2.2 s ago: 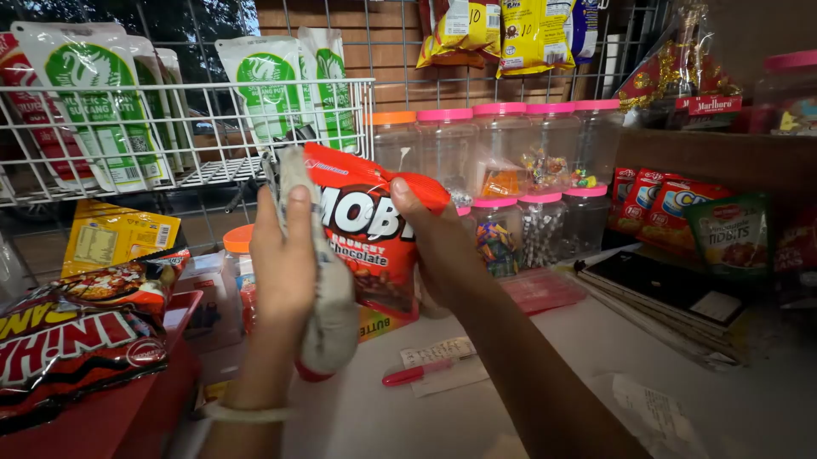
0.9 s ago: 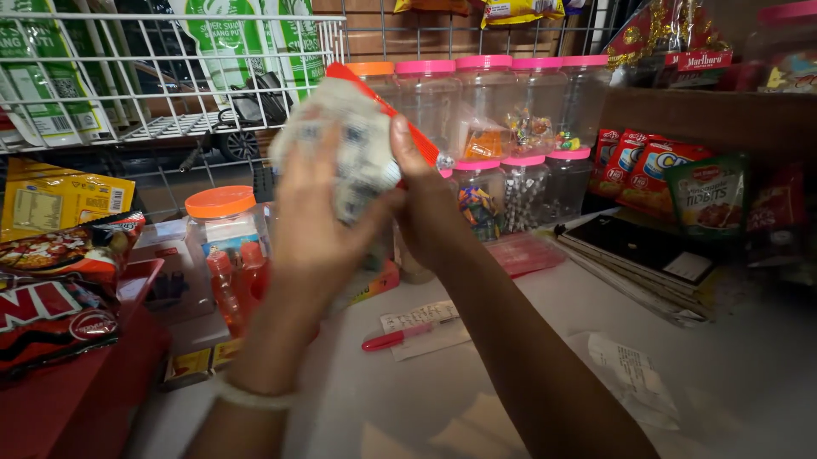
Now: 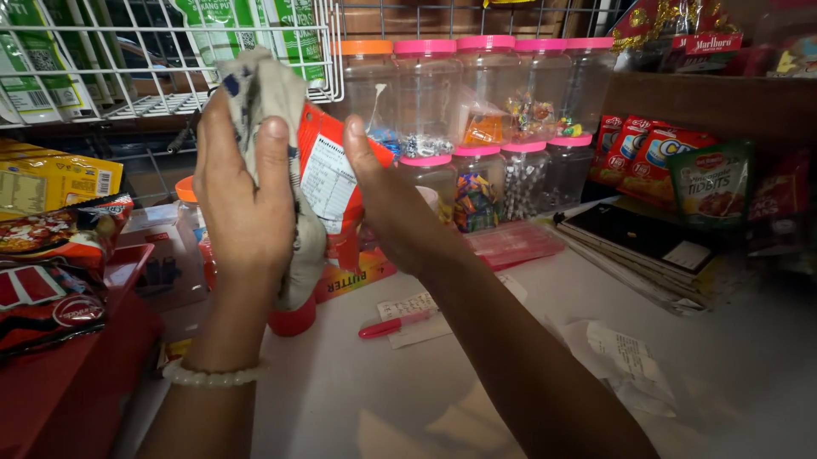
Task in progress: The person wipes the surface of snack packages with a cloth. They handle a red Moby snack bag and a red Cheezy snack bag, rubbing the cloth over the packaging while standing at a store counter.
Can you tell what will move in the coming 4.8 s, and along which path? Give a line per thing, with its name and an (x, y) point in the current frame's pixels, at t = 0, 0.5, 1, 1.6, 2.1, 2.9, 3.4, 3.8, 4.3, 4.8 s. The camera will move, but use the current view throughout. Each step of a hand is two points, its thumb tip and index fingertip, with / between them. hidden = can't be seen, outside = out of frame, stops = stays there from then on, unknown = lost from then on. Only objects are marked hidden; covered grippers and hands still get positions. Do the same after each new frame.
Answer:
red Moby chocolate snack bag: (334, 185) (341, 185) (369, 171) (378, 82) (349, 132) (331, 191) (337, 190) (323, 157) (404, 80) (412, 101)
grey cloth with blue pattern: (281, 166) (284, 166) (312, 253) (354, 139) (339, 125) (268, 170) (280, 195) (242, 192) (347, 125) (356, 158)
left hand: (271, 121)/(236, 83) (274, 130)/(229, 102) (351, 201)/(332, 146) (375, 203)/(354, 103) (380, 160)/(342, 103) (265, 128)/(227, 87) (251, 121)/(216, 100) (261, 122)/(193, 63) (407, 183)/(354, 115) (397, 185)/(335, 149)
right hand: (357, 127)/(317, 180) (370, 127)/(343, 194) (443, 96)/(385, 100) (439, 87)/(367, 85) (401, 107)/(346, 110) (383, 115)/(345, 141) (400, 88)/(323, 92) (332, 154)/(339, 142) (418, 85)/(367, 90) (425, 104)/(408, 90)

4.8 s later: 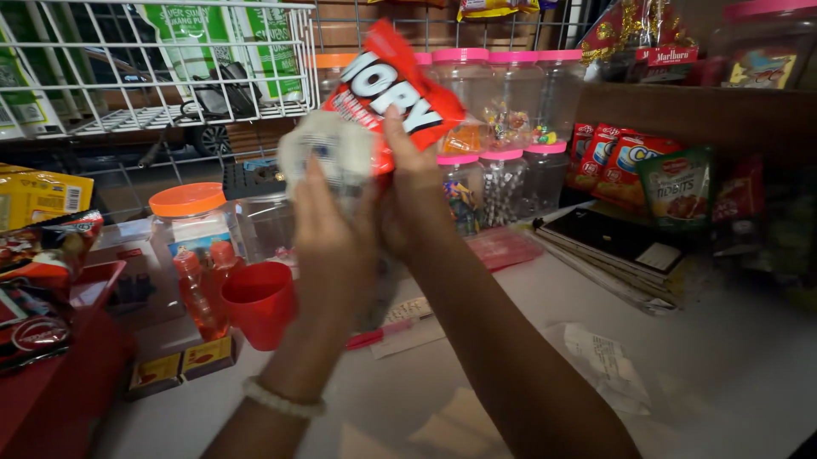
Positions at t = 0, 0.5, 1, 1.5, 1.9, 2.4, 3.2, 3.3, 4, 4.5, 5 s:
red Moby chocolate snack bag: (387, 108) (318, 151) (275, 191) (330, 92) (300, 187) (302, 211) (325, 194) (323, 153) outside outside outside
grey cloth with blue pattern: (332, 166) (256, 203) (191, 294) (285, 144) (256, 198) (242, 189) (258, 265) (277, 253) hidden hidden hidden
left hand: (373, 192)/(310, 157) (247, 149)/(198, 123) (160, 125)/(237, 128) (334, 186)/(276, 97) (247, 141)/(187, 107) (223, 142)/(171, 109) (305, 179)/(267, 115) (294, 157)/(249, 103) (421, 92)/outside outside outside
right hand: (399, 112)/(383, 98) (328, 147)/(335, 151) (299, 169)/(290, 166) (343, 141)/(346, 90) (329, 132)/(288, 121) (330, 155)/(317, 205) (393, 100)/(378, 97) (354, 127)/(371, 109) outside outside outside

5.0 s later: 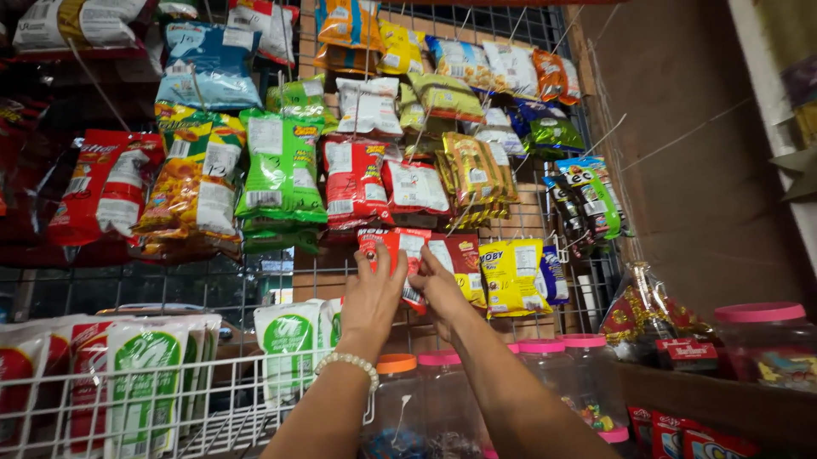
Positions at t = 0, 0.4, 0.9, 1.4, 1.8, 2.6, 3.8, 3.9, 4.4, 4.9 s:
red Moby chocolate snack bag: (396, 264) (392, 265) (394, 261) (391, 260) (392, 265) (391, 263) (387, 276) (385, 274) (381, 275) (390, 281)
left hand: (381, 291)/(396, 250) (380, 295)/(394, 252) (382, 284)/(394, 246) (383, 279)/(394, 245) (382, 290)/(395, 254) (380, 287)/(394, 249) (382, 292)/(389, 261) (386, 297)/(390, 267) (390, 326)/(398, 303) (384, 336)/(388, 318)
right hand: (413, 278)/(425, 249) (413, 284)/(418, 259) (414, 278)/(417, 256) (415, 284)/(418, 269) (452, 290)/(447, 288) (453, 296)/(449, 296) (451, 297)/(445, 299) (452, 296)/(452, 298) (463, 293)/(451, 308) (476, 280)/(459, 297)

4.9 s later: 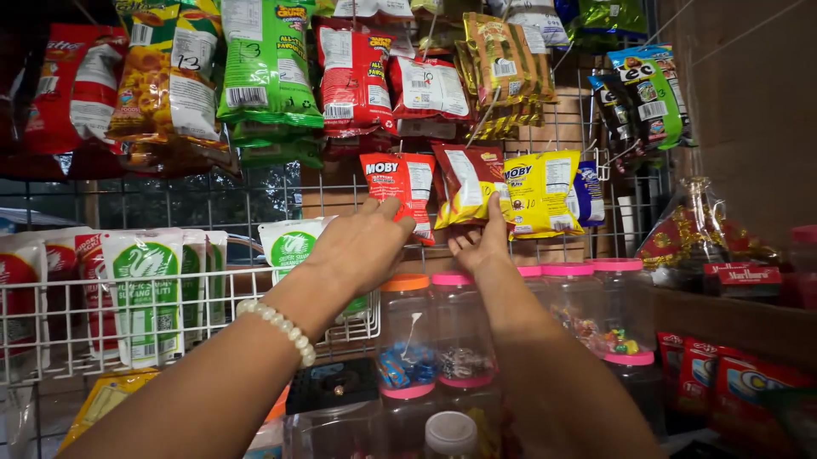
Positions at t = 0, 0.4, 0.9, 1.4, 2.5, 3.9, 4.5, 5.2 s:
red Moby chocolate snack bag: (400, 193) (397, 194) (394, 187) (388, 206) stops
grey cloth with blue pattern: hidden hidden hidden hidden outside outside outside (334, 410)
dark red Cheezy snack bag: (472, 185) (486, 172) (520, 122) (526, 98) outside outside (324, 403) (379, 396)
dark red Cheezy snack bag: hidden (462, 187) (487, 143) (632, 78) outside outside outside hidden
left hand: (394, 254)/(399, 234) (406, 259)/(412, 232) (427, 229)/(431, 197) (392, 261)/(383, 208) outside outside (290, 409)/(289, 348) (355, 439)/(323, 349)
right hand: (498, 195)/(477, 216) (506, 170)/(493, 179) (531, 111)/(512, 119) (587, 98)/(566, 94) outside outside (323, 440)/(313, 406) (396, 356)/(376, 375)

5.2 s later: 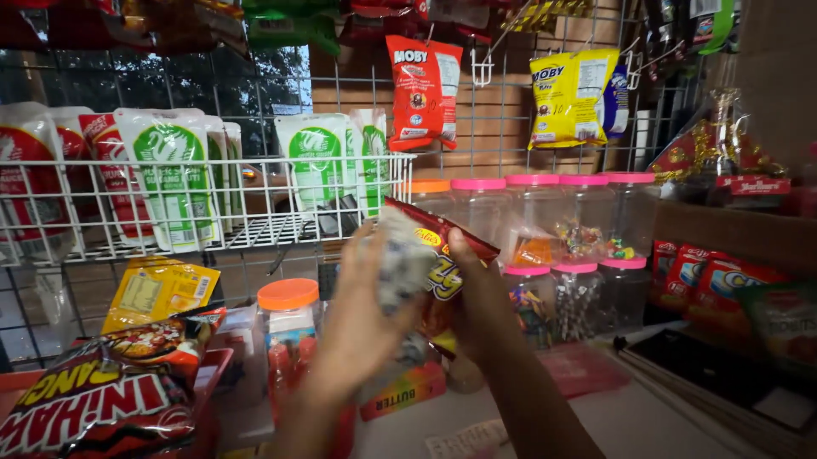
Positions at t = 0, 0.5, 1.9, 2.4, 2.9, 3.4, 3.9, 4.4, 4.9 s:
grey cloth with blue pattern: (398, 280) (372, 254) (380, 368) (406, 265) (403, 274) (393, 271) (346, 374) (382, 262) (358, 255)
dark red Cheezy snack bag: (442, 270) (422, 292) (435, 320) (438, 302) (430, 304) (422, 305) (413, 307) (417, 245) (416, 292)
left hand: (419, 306)/(385, 225) (401, 280)/(370, 225) (434, 325)/(421, 262) (440, 308)/(409, 245) (446, 308)/(424, 262) (431, 296)/(402, 251) (381, 289)/(384, 258) (419, 295)/(387, 241) (402, 280)/(367, 231)
right hand: (455, 237)/(430, 255) (446, 250)/(396, 262) (483, 251)/(447, 254) (462, 258)/(416, 254) (468, 258)/(424, 261) (456, 253)/(406, 261) (492, 231)/(424, 228) (397, 274)/(395, 245) (444, 255)/(399, 267)

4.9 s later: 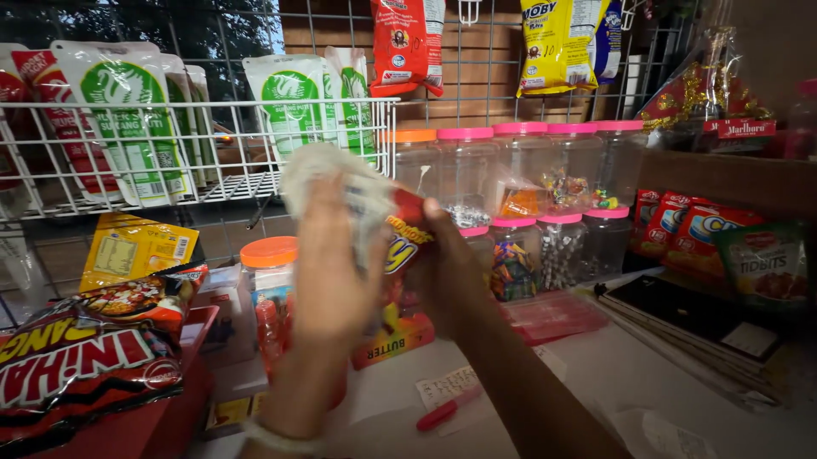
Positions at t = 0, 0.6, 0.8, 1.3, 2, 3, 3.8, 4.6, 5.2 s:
grey cloth with blue pattern: (338, 204) (349, 213) (383, 215) (346, 306) (401, 292) (407, 215) (342, 223) (348, 307) (401, 230)
dark red Cheezy snack bag: (402, 242) (412, 245) (414, 247) (417, 252) (431, 248) (452, 208) (391, 257) (403, 248) (445, 231)
left hand: (386, 229)/(347, 178) (394, 239)/(360, 188) (419, 254)/(395, 195) (390, 260)/(382, 220) (412, 255)/(395, 222) (444, 258)/(418, 210) (360, 217)/(338, 191) (395, 267)/(389, 228) (436, 266)/(402, 193)
right hand: (431, 203)/(383, 218) (427, 195)/(382, 211) (448, 195)/(399, 200) (484, 190)/(430, 193) (462, 186)/(426, 182) (445, 196)/(423, 216) (413, 209)/(377, 187) (475, 178)/(438, 166) (449, 190)/(423, 175)

